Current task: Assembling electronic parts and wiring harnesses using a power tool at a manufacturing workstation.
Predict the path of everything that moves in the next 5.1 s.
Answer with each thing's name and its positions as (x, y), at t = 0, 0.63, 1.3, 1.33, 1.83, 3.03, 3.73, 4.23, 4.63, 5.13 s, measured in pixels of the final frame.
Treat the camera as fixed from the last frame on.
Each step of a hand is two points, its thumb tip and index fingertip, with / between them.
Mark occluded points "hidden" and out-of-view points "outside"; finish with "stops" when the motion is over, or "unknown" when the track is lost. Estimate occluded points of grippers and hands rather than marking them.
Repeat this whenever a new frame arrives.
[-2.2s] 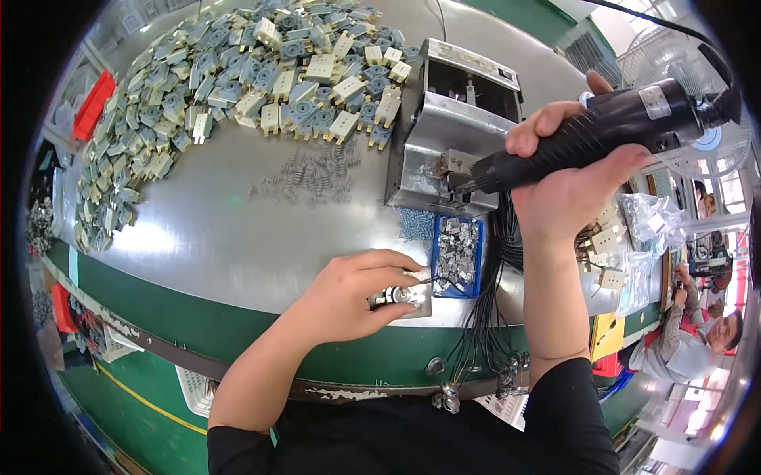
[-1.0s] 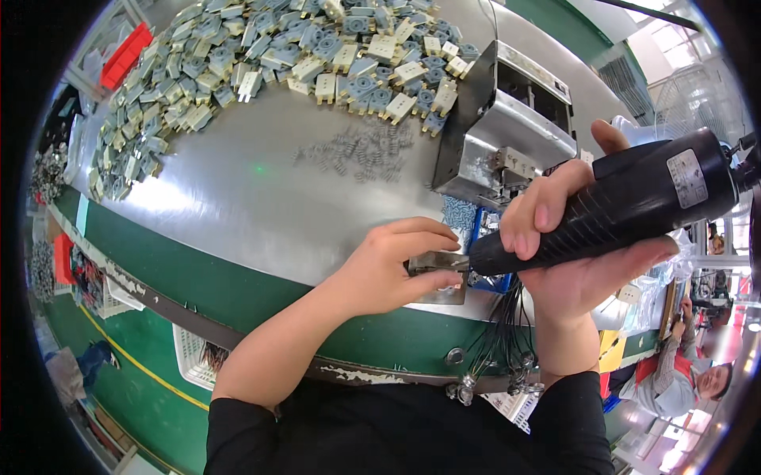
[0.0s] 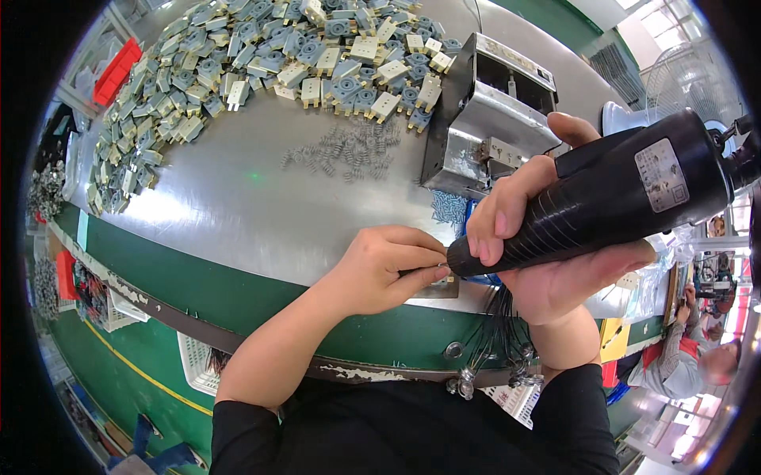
black electric screwdriver: (594, 196) (570, 218) (571, 237) (571, 235) (562, 237) (566, 249) (571, 245) (567, 249) stops
left hand: (441, 275)/(443, 265) (440, 292)/(441, 264) stops
right hand: (675, 268)/(525, 98) (593, 296)/(493, 121) (623, 327)/(531, 140) (624, 325)/(530, 140) (578, 321)/(508, 135) (610, 354)/(527, 129) (620, 346)/(534, 126) (612, 353)/(529, 129) unknown

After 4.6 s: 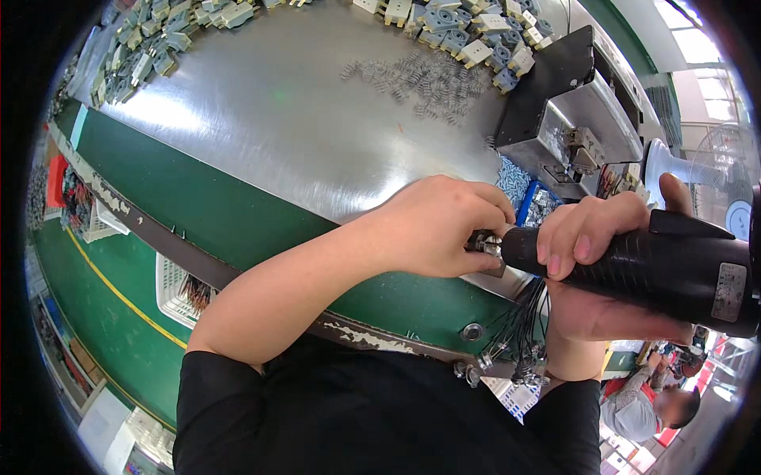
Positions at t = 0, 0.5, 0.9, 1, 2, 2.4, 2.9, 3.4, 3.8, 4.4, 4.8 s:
black electric screwdriver: (641, 264) (641, 265) (643, 266) (642, 264) (626, 277) (617, 287) (675, 211) (678, 192) stops
wired thermostat and block assembly: (486, 243) (486, 242) (487, 243) (486, 242) (483, 239) (483, 239) (485, 245) (487, 278) (579, 298) hidden hidden
left hand: (489, 267)/(491, 239) (489, 266)/(492, 241) (490, 267)/(491, 240) (489, 266)/(490, 240) (486, 263)/(491, 239) (488, 265)/(492, 239) (488, 261)/(504, 236) (478, 286)/(491, 266) (526, 336)/(540, 277) (486, 373)/(479, 352) (494, 368)/(515, 343)

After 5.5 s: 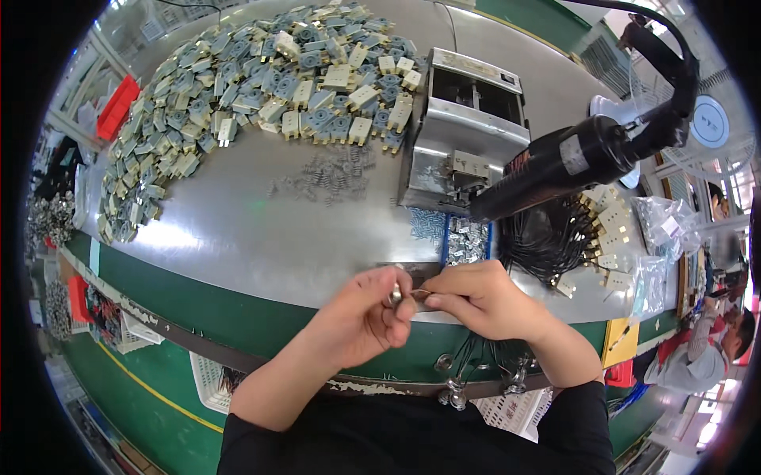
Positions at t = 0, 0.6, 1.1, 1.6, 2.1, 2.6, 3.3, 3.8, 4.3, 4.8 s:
round metal thermostat with black wires: (396, 292) (404, 314) (424, 302) (429, 312) (419, 322) (422, 304) (432, 307) (420, 274) (424, 289) (423, 282)
left hand: (381, 269)/(400, 286) (417, 332)/(412, 320) (428, 310)/(448, 291) (423, 316)/(451, 298) (424, 345)/(419, 318) (410, 304)/(412, 297) (422, 310)/(438, 313) (428, 286)/(427, 269) (430, 301)/(434, 283) (423, 293)/(430, 278)
right hand: (429, 305)/(424, 295) (438, 320)/(437, 310) (459, 297)/(460, 294) (450, 314)/(460, 309) (434, 318)/(443, 313) (437, 302)/(438, 290) (458, 307)/(439, 289) (453, 312)/(430, 273) (454, 300)/(425, 275) (449, 291)/(432, 269)

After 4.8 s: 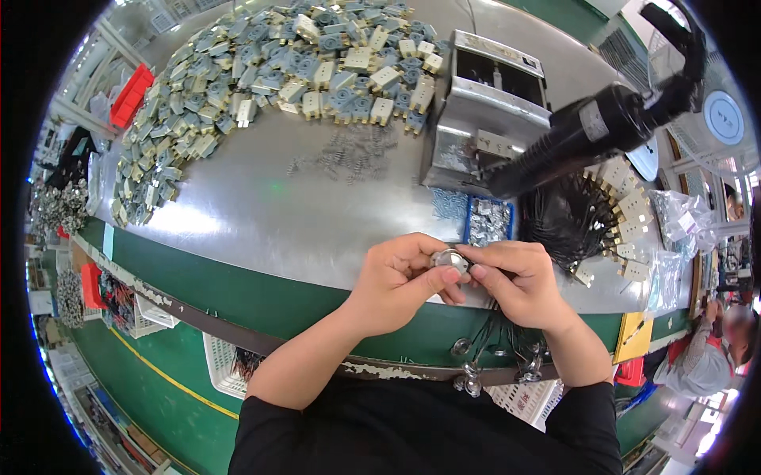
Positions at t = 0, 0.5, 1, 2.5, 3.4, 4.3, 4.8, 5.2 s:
round metal thermostat with black wires: (449, 264) (491, 268) (505, 256) (515, 289) (518, 294) (494, 256) (461, 252) (450, 253)
cream and grey terminal block: (246, 112) (246, 112) (272, 115) (436, 268) (435, 269) (442, 271) (438, 274) (432, 271)
left hand: (450, 274)/(457, 259) (247, 138)/(239, 122) (272, 131)/(261, 130) (432, 279)/(434, 265) (425, 235)/(419, 210) (434, 288)/(438, 270) (434, 285)/(438, 266) (439, 295)/(437, 260)
right hand: (475, 273)/(459, 250) (500, 262)/(495, 246) (518, 248)/(515, 245) (508, 249)/(507, 242) (515, 259)/(512, 247) (513, 278)/(506, 267) (487, 268)/(485, 254) (480, 267)/(476, 255)

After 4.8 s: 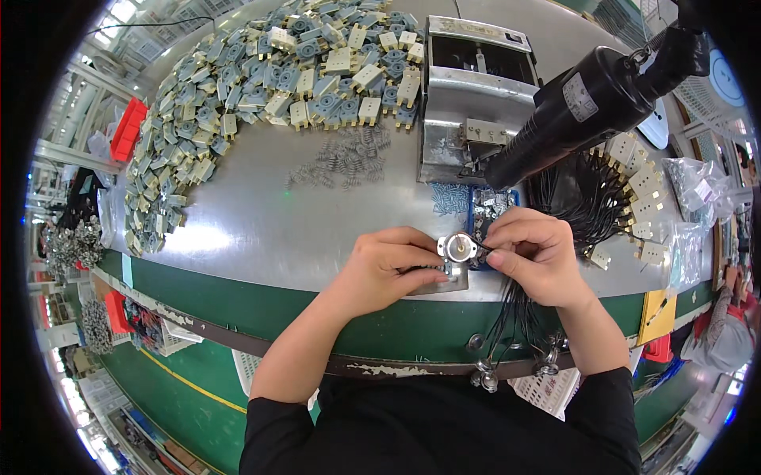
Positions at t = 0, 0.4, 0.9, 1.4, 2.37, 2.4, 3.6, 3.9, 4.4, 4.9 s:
round metal thermostat with black wires: (459, 247) (449, 248) (440, 269) stops
cream and grey terminal block: (441, 271) (434, 268) stops
right hand: (488, 262)/(484, 247) (481, 260)/(476, 249) (470, 268)/(464, 260) (470, 270)/(462, 262) (471, 254)/(452, 244) (471, 254)/(452, 245) (472, 259)/(455, 252) (477, 269)/(454, 253) (478, 251)/(461, 240) (465, 254)/(449, 227)

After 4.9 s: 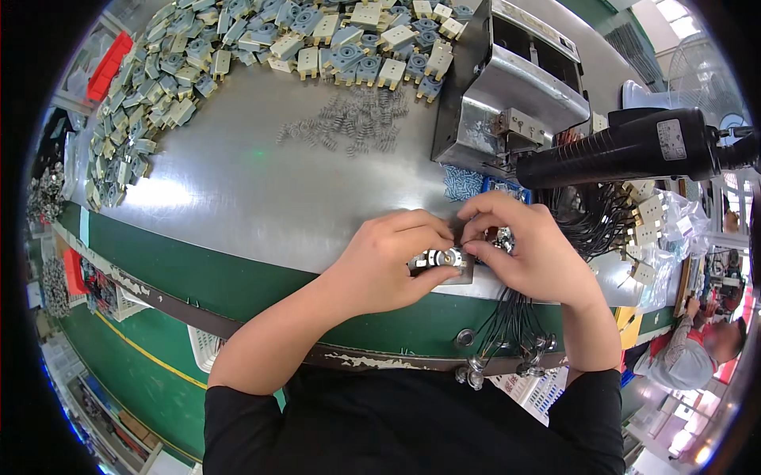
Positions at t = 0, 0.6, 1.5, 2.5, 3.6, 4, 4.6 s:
black electric screwdriver: (621, 150) (621, 150) (621, 150) (621, 150) (621, 150) (621, 150) (658, 120)
right hand: (475, 248)/(465, 217) (469, 256)/(458, 238) (467, 248)/(460, 245) (470, 251)/(463, 246) (469, 246)/(469, 228) (648, 257)/(664, 182) (733, 178)/(643, 54)

